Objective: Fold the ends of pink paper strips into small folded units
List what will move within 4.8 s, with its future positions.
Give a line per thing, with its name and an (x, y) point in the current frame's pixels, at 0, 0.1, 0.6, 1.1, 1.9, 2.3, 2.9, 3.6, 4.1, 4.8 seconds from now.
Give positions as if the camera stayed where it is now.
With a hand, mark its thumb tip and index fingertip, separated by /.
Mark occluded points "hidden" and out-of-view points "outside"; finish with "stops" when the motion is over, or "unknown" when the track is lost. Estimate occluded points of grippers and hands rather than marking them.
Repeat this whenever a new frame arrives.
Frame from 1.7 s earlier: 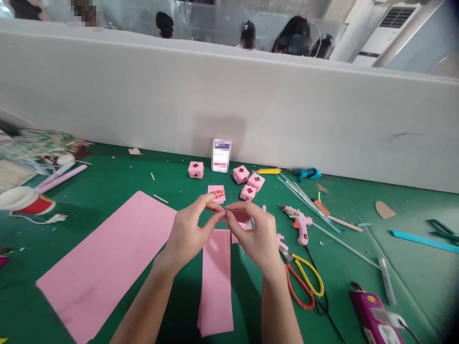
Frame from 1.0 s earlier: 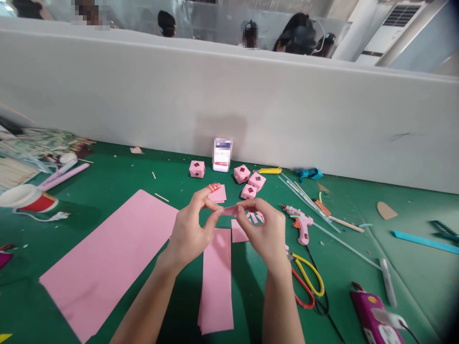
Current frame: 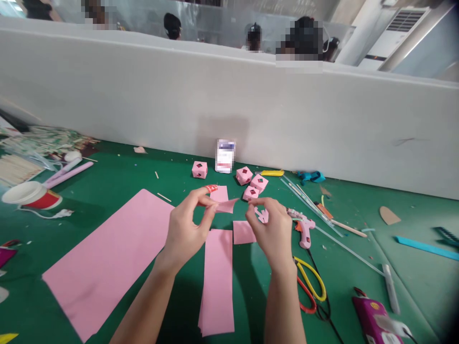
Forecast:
small pink paper square: (224, 206) (221, 203) (222, 209) (222, 210) (235, 208) (231, 208) (211, 214) (221, 214) (224, 206) (218, 227)
left hand: (213, 205)/(215, 199) (209, 203)/(206, 190) (219, 207)/(221, 196) (208, 205)/(209, 186) (229, 211)/(223, 187) (222, 205)/(216, 190) (217, 205)/(212, 188) (221, 213)/(223, 197) (216, 208)/(216, 187) (215, 213)/(215, 207)
right hand: (253, 207)/(249, 207) (260, 204)/(257, 204) (227, 211)/(223, 211) (237, 209)/(236, 201) (254, 202)/(250, 202) (248, 203)/(244, 202) (231, 210)/(229, 207) (239, 215)/(231, 212) (240, 213)/(224, 207) (232, 213)/(222, 219)

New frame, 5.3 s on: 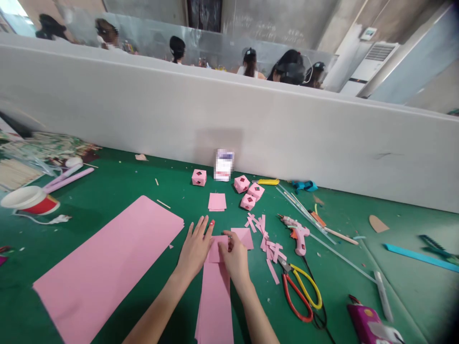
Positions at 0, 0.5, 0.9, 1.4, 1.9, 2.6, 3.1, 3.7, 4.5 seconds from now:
small pink paper square: (217, 248) (218, 249) (217, 250) (218, 250) (218, 250) (218, 252) (219, 252) (219, 205) (217, 202)
left hand: (211, 237)/(215, 224) (210, 233)/(209, 219) (210, 233)/(210, 218) (210, 233)/(209, 219) (210, 233)/(209, 218) (209, 233)/(209, 218) (210, 234)/(208, 217) (200, 231)/(204, 219) (197, 230)/(201, 222)
right hand: (223, 241)/(223, 232) (227, 237)/(223, 236) (229, 241)/(224, 237) (225, 245)/(227, 238) (221, 246)/(225, 235) (225, 252)/(228, 238) (227, 259)/(230, 241) (226, 209)/(227, 197) (216, 243)/(213, 235)

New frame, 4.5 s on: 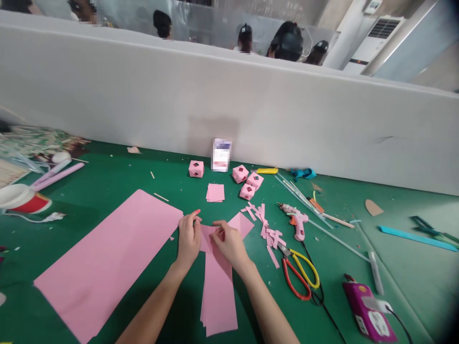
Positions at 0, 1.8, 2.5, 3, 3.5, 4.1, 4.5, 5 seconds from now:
long pink paper strip: (219, 277) (219, 277) (219, 274) (220, 267) (217, 271) (213, 278) stops
left hand: (197, 221)/(201, 213) (216, 241)/(214, 225) (218, 236)/(213, 226) (222, 242)/(218, 234) (218, 237)/(217, 234) (224, 245)/(226, 240) (225, 249)/(223, 238) (223, 249)/(222, 236)
right hand: (217, 233)/(214, 225) outside (228, 248)/(232, 230) (240, 243)/(236, 232) (220, 260)/(216, 239) (225, 244)/(223, 239) stops

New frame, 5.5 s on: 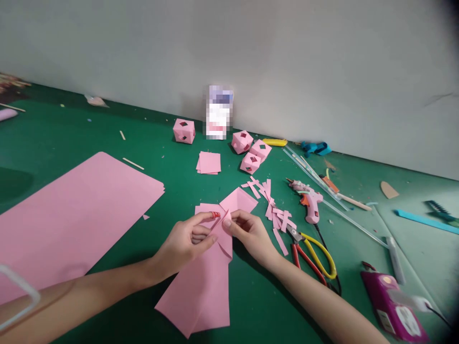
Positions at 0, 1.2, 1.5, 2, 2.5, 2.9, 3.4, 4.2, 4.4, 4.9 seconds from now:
long pink paper strip: (199, 271) (201, 269) (200, 272) (199, 272) (199, 271) (197, 273) (199, 269) (199, 288) (199, 291) (194, 288)
left hand: (218, 235)/(218, 217) (220, 237)/(220, 230) (220, 240)/(220, 239) (221, 241)/(220, 242) (221, 241)/(218, 244) (221, 243)/(220, 242) (220, 241)/(222, 234) (217, 236)/(216, 229) stops
right hand: (224, 220)/(226, 225) (230, 214)/(228, 225) (231, 214)/(233, 228) (230, 215)/(233, 227) (231, 215)/(232, 227) (234, 212)/(229, 227) (234, 213)/(228, 224) (234, 210)/(232, 227) (237, 211)/(234, 227) (231, 216)/(231, 229)

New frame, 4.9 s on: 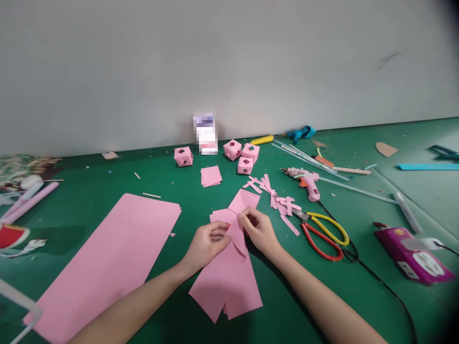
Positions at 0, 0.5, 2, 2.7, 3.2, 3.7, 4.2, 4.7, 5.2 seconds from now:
long pink paper strip: (217, 265) (218, 266) (228, 280) (227, 278) (228, 277) (230, 277) (232, 273) (235, 269) (233, 267)
left hand: (234, 237)/(231, 230) (234, 237)/(231, 230) (229, 229)/(222, 219) (229, 229)/(223, 219) (229, 231)/(222, 220) (229, 230)/(222, 218) (229, 229)/(222, 218) (227, 228)/(221, 216) (225, 226)/(220, 214)
right hand: (238, 214)/(242, 225) (237, 217)/(242, 230) (228, 235)/(241, 247) (228, 235)/(240, 247) (227, 237)/(242, 250) (226, 238)/(242, 250) (227, 236)/(243, 248) (227, 236)/(242, 248) (228, 232)/(242, 245)

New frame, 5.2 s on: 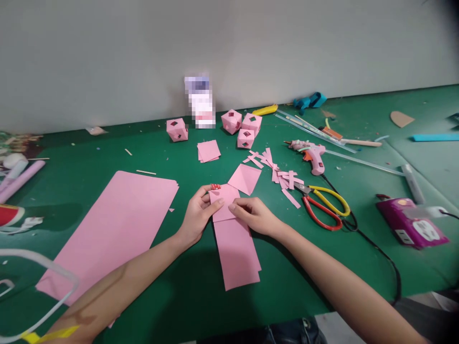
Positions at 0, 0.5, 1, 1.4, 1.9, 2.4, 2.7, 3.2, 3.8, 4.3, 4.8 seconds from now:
right hand: (228, 205)/(243, 217) (229, 207)/(241, 218) (229, 206)/(240, 217) (231, 208)/(242, 218) (235, 206)/(243, 215) (238, 206)/(248, 215) (237, 207)/(249, 216) (234, 210)/(244, 216) (233, 217)/(241, 220) stops

